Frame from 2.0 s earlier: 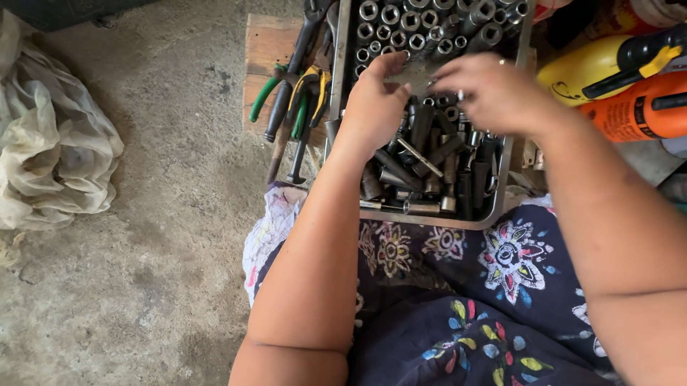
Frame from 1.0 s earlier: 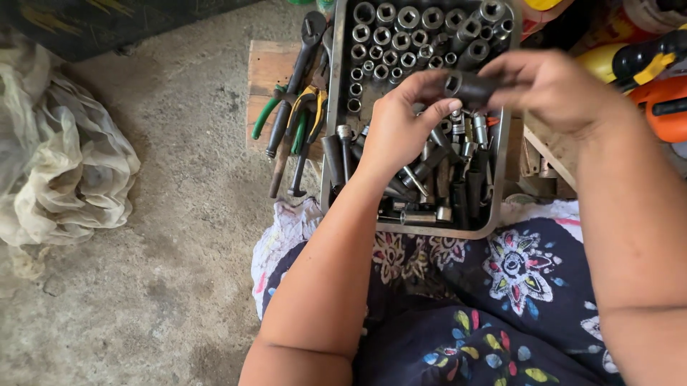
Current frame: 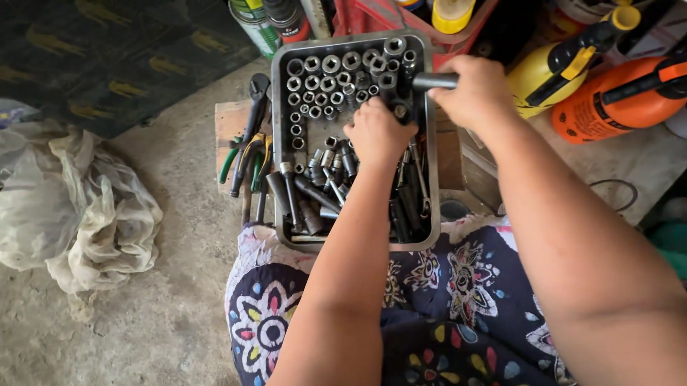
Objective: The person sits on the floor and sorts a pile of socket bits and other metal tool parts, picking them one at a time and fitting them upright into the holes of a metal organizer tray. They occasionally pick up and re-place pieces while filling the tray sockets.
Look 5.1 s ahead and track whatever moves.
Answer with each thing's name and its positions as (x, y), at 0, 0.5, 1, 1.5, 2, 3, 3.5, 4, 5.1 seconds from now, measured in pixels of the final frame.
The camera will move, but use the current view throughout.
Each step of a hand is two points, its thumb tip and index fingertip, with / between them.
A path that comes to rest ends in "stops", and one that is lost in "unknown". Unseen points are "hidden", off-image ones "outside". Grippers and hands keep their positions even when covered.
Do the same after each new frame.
long black deep socket: (435, 80) (419, 93) (409, 97) (406, 103) (398, 105) stops
large black hex socket: (399, 109) (361, 116) (325, 123) (309, 114) (327, 110) (300, 106) (273, 108) (285, 108) (312, 110)
short dark socket: hidden hidden (300, 157) (300, 157) (300, 157) (291, 152) (317, 128) hidden hidden
left hand: (415, 129)/(380, 108) (375, 134)/(344, 106) (338, 137)/(309, 114) (323, 128)/(290, 103) (337, 124)/(311, 101) (312, 123)/(279, 101) (287, 120)/(247, 101) (310, 123)/(264, 105) (326, 128)/(292, 103)
right hand: (431, 93)/(442, 72) (417, 103)/(426, 77) (419, 103)/(429, 74) (428, 95)/(444, 85) (414, 134)/(377, 118) (337, 150)/(344, 128) (385, 112)/(390, 94) (340, 130)/(334, 117) (373, 153)/(378, 134)

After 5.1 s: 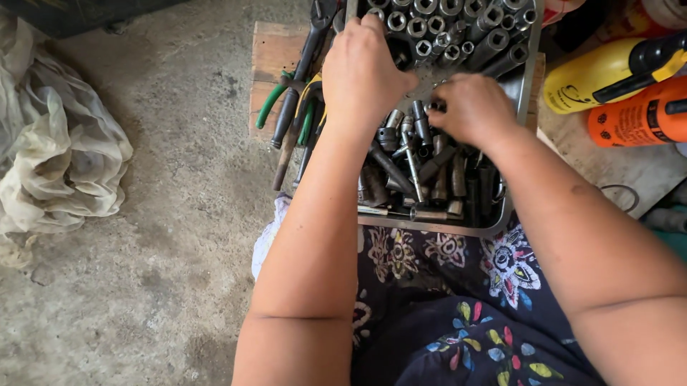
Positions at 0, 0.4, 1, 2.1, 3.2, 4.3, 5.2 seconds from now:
large black hex socket: (397, 51) (386, 35) (389, 33) (383, 35) (387, 39) stops
small steel socket: (436, 106) (420, 80) hidden hidden hidden hidden hidden
short steel socket: hidden hidden hidden (480, 113) (481, 70) hidden hidden
short dark socket: hidden hidden hidden hidden hidden (462, 96) (466, 77)
left hand: (405, 78)/(374, 35) (392, 56)/(361, 13) (396, 58)/(363, 17) (392, 55)/(357, 18) (392, 60)/(361, 26) (397, 64)/(366, 29) (401, 62)/(362, 24)
right hand: (429, 120)/(437, 100) (412, 88)/(422, 70) (473, 118)/(472, 93) (482, 130)/(473, 105) (476, 84)/(491, 69) (457, 106)/(466, 82) (458, 83)/(464, 65)

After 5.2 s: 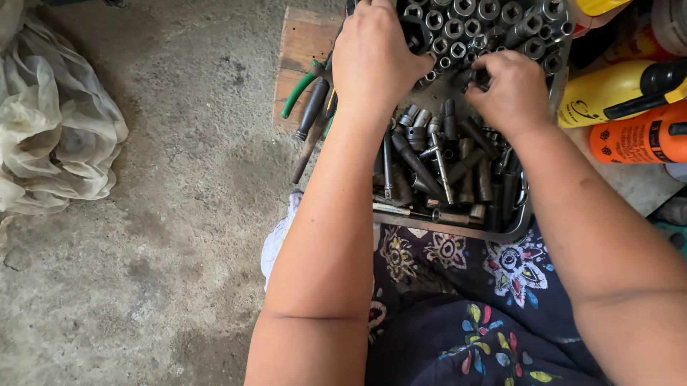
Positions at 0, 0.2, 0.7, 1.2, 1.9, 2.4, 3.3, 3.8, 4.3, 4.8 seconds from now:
large black hex socket: (414, 34) (413, 33) (413, 36) (414, 40) (414, 42) (430, 51) (482, 81) (484, 74) (506, 79) (506, 79)
short dark socket: (479, 78) (476, 76) (492, 71) hidden hidden hidden hidden hidden hidden hidden
slim chrome bit: hidden hidden hidden hidden (551, 122) (467, 82) hidden hidden (603, 55) (504, 122)
thin hex key: hidden hidden hidden hidden (485, 93) (485, 93) outside outside (667, 80) hidden
left hand: (423, 57)/(389, 13) (418, 56)/(389, 14) (419, 57)/(390, 13) (416, 61)/(389, 18) (418, 64)/(391, 23) (428, 78)/(408, 31) (461, 105)/(475, 59) (457, 99)/(457, 79) (439, 114)/(442, 86) (443, 160)/(461, 145)
right hand: (471, 84)/(478, 66) (474, 86)/(479, 66) (507, 79)/(510, 62) (471, 118)/(483, 102) (557, 143)/(568, 124) (473, 95)/(484, 87) (645, 26)/(627, 40) (662, 20)/(650, 41) (596, 69)/(583, 78) (505, 138)/(512, 135)

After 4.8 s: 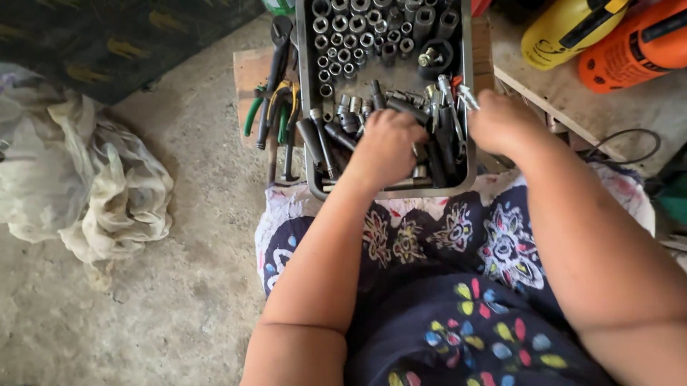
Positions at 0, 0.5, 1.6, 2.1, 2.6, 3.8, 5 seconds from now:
black swivel socket adapter: hidden hidden hidden (376, 88) (401, 98) (382, 73) hidden
short chrome socket: hidden hidden hidden hidden hidden (365, 120) (363, 92)
left hand: (404, 150)/(420, 132) (344, 126)/(352, 109) (346, 146)/(336, 136) (358, 93)/(363, 96) (391, 98)/(382, 107) (300, 67)/(298, 48) (288, 64)/(292, 43)
right hand: (470, 113)/(483, 107) (454, 115)/(470, 112) (431, 97)/(433, 82) (402, 115)/(399, 69) (402, 107)/(403, 92) (383, 74)/(384, 64) (368, 102)/(373, 86)

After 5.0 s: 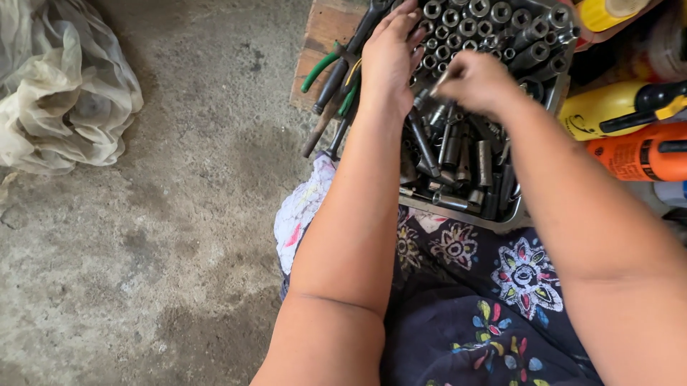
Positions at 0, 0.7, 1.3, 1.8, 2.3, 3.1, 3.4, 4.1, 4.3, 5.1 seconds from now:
short chrome socket: (440, 83) hidden hidden (492, 14) (505, 86) hidden hidden hidden hidden hidden
small chrome socket: hidden hidden hidden (433, 104) (433, 104) (433, 104) (430, 105) (502, 79) (486, 85) (495, 77)
right hand: (440, 95)/(448, 82) (428, 95)/(430, 81) (432, 89)/(435, 78) (509, 13)/(495, 14) (504, 99)/(515, 78) (493, 85)/(510, 68) (439, 117)/(430, 100) (504, 92)/(513, 71) (487, 90)/(501, 78) (470, 127)/(457, 107)

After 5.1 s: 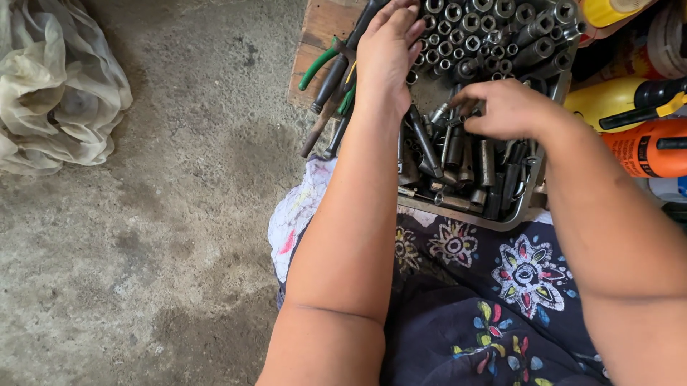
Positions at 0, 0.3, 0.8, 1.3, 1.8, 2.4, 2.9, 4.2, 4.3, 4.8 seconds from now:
slim dark deep socket: hidden hidden hidden hidden hidden hidden hidden (634, 53) (629, 64) (610, 73)
left hand: (406, 10)/outside (409, 11)/outside (412, 12)/outside (413, 11)/(416, 3) (411, 13)/(414, 0) (413, 21)/(415, 4) (467, 100)/(452, 98) (449, 84)/(421, 80) (449, 84)/(419, 79) (461, 57)/(435, 55)
right hand: (471, 128)/(457, 107) (451, 137)/(452, 106) (436, 112)/(442, 101) (449, 112)/(451, 100) (472, 125)/(464, 97) (474, 96)/(483, 84) (550, 129)/(569, 118) (615, 63)/(613, 59) (608, 70)/(612, 61) (604, 76)/(607, 67)

